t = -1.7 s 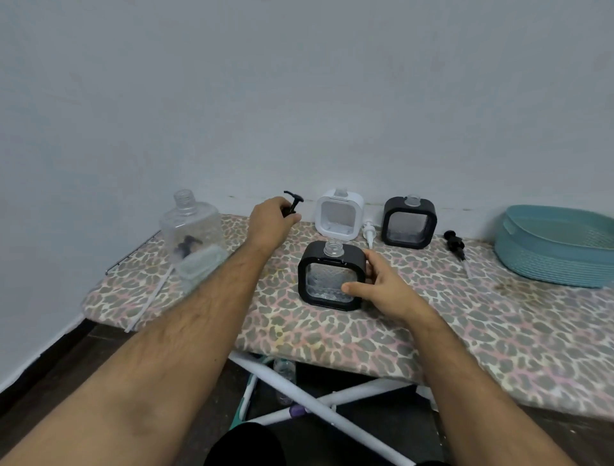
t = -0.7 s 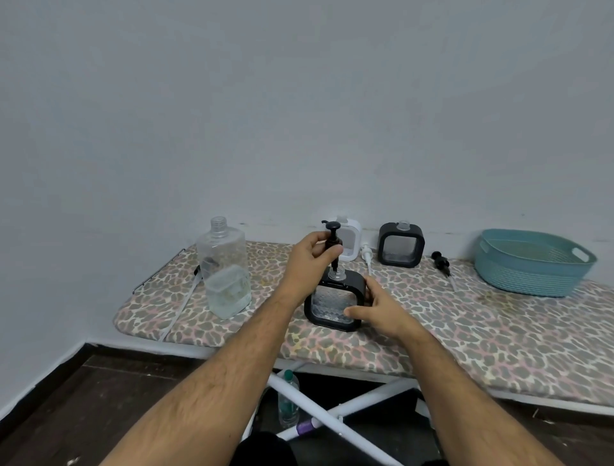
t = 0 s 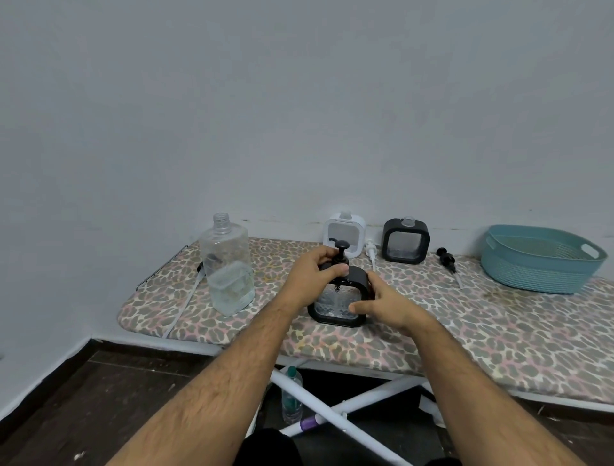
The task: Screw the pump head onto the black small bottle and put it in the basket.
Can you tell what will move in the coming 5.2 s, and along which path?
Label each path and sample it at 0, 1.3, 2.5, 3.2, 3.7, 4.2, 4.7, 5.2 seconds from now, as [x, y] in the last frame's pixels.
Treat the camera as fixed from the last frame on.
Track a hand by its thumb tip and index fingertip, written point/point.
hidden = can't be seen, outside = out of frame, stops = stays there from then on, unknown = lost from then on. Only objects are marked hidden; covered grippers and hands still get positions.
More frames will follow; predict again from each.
left hand: [346, 268]/[343, 256] [341, 267]/[340, 254] [356, 264]/[345, 254] [352, 266]/[337, 256] [354, 262]/[346, 265] [351, 270]/[346, 262] [351, 266]/[343, 261] [359, 263]/[334, 256]
right hand: [349, 309]/[350, 277] [342, 293]/[344, 267] stops

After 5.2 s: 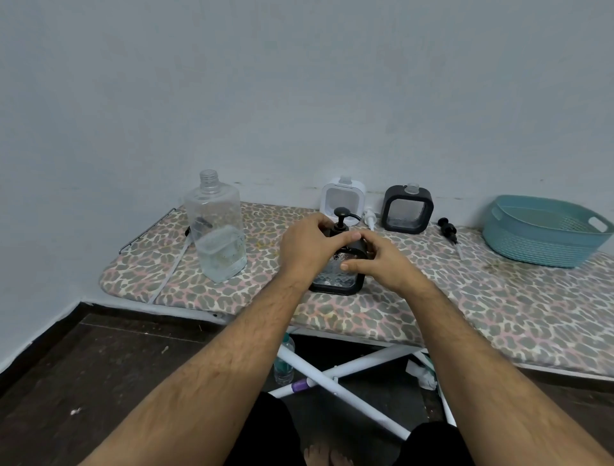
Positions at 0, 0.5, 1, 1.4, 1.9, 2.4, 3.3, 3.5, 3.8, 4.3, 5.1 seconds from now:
black square dispenser bottle: [339, 265] [337, 265] [334, 265] [335, 263] [334, 262] [356, 263] [541, 212] [567, 200] [580, 203] [565, 223] [560, 233]
black pump head: [341, 223] [339, 222] [340, 223] [340, 224] [339, 224] [365, 221] [579, 159] [603, 149] [611, 156] [588, 188] [583, 202]
left hand: [360, 229]/[334, 222] [352, 224]/[337, 228] [348, 234]/[342, 226] [331, 235]/[322, 223] [314, 252]/[309, 243] [336, 247]/[334, 241] [533, 179]/[529, 187] [552, 169]/[554, 175] [579, 160]/[581, 179] [576, 187]/[565, 205] [569, 207]/[557, 217]
right hand: [340, 266]/[343, 236] [340, 265]/[343, 234] [340, 266]/[342, 236] [338, 264]/[343, 234] [352, 266]/[357, 232] [377, 268]/[378, 243] [582, 214]/[600, 195] [601, 200]/outside [601, 199]/outside [574, 225]/[600, 224] [568, 229]/[602, 228]

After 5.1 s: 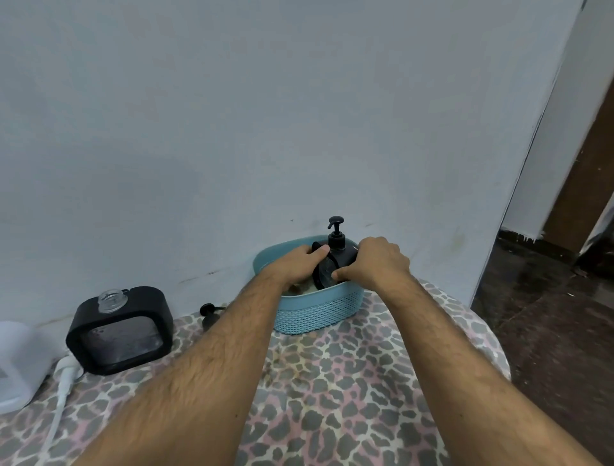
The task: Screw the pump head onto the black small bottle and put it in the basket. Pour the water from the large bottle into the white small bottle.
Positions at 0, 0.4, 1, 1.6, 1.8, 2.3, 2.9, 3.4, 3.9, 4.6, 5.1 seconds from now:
white square dispenser bottle: [19, 367] [19, 367] [19, 367] [19, 367] [19, 367] [19, 367] outside outside outside outside outside
left hand: [325, 245]/[322, 256] [327, 245]/[319, 249] [318, 233]/[309, 240] outside/[79, 451] outside outside outside outside outside unknown
right hand: [331, 275]/[358, 261] [330, 275]/[356, 266] [335, 253]/[355, 245] [130, 414]/[160, 407] outside outside outside/[22, 328] outside outside outside outside

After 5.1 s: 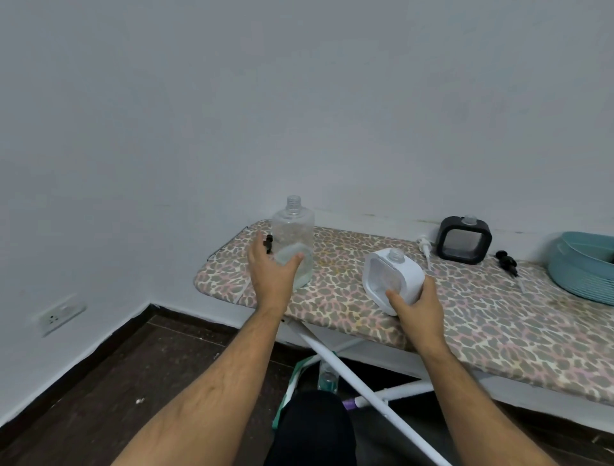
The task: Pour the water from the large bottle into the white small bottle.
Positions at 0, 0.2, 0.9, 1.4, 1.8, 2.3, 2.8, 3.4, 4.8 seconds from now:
large clear bottle: [293, 242] [294, 242] [329, 251] [334, 254] [333, 251] [331, 245] [331, 241] stops
left hand: [304, 252]/[261, 232] [310, 252]/[282, 230] [338, 259]/[324, 236] [334, 268]/[335, 235] [328, 273]/[339, 235] [319, 264]/[341, 233] [316, 260]/[343, 231] stops

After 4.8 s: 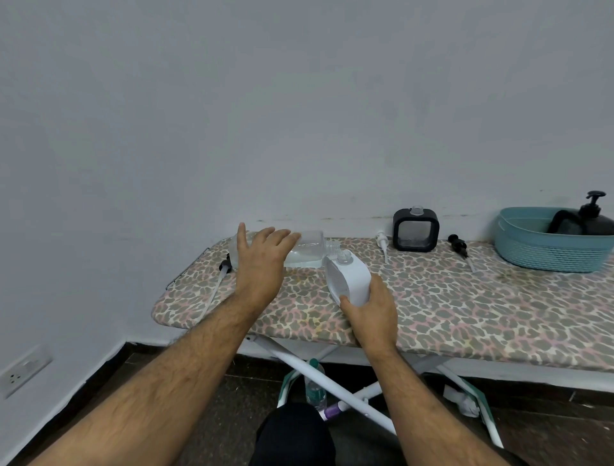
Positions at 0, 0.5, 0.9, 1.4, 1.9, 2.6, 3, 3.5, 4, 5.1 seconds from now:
large clear bottle: [284, 249] [284, 249] [284, 247] [284, 246] [284, 246] [284, 245] [285, 246] [287, 259] [277, 251] [260, 251]
left hand: [268, 269]/[292, 237] [268, 268]/[292, 236] [269, 268]/[292, 237] [268, 265]/[292, 235] [267, 265]/[292, 235] [268, 262]/[293, 233] [268, 263]/[293, 234] [284, 279]/[291, 243] [288, 262]/[262, 241] [309, 282]/[299, 264]
right hand: [341, 295]/[364, 277] [341, 294]/[364, 277] [341, 294]/[364, 277] [341, 294]/[364, 276] [342, 294]/[363, 278] [341, 294]/[363, 277] [341, 295]/[363, 277] [342, 295]/[363, 280] [343, 296]/[364, 281] [351, 296]/[363, 261]

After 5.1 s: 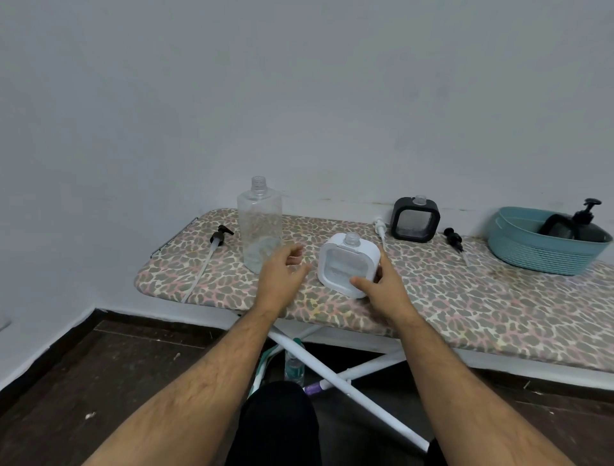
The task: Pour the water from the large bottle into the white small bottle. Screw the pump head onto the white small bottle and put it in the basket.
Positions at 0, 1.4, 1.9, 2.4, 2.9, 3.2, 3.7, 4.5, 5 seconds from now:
white pump head: [381, 229] hidden [378, 240] [384, 182] [358, 180] [351, 216] [348, 230] stops
left hand: [311, 263]/[301, 244] [344, 276]/[330, 248] [346, 275]/[330, 247] [347, 274]/[330, 248] [347, 274]/[330, 248] [347, 274]/[330, 250] [348, 274]/[330, 249] [332, 256]/[325, 245] [335, 255]/[324, 245]
right hand: [353, 280]/[367, 246] [379, 225]/[377, 229] [375, 239]/[374, 237] [380, 188]/[382, 177] [355, 190]/[357, 177] [348, 227]/[347, 213] [350, 237]/[348, 229] [342, 235]/[359, 198] [342, 238]/[356, 202]

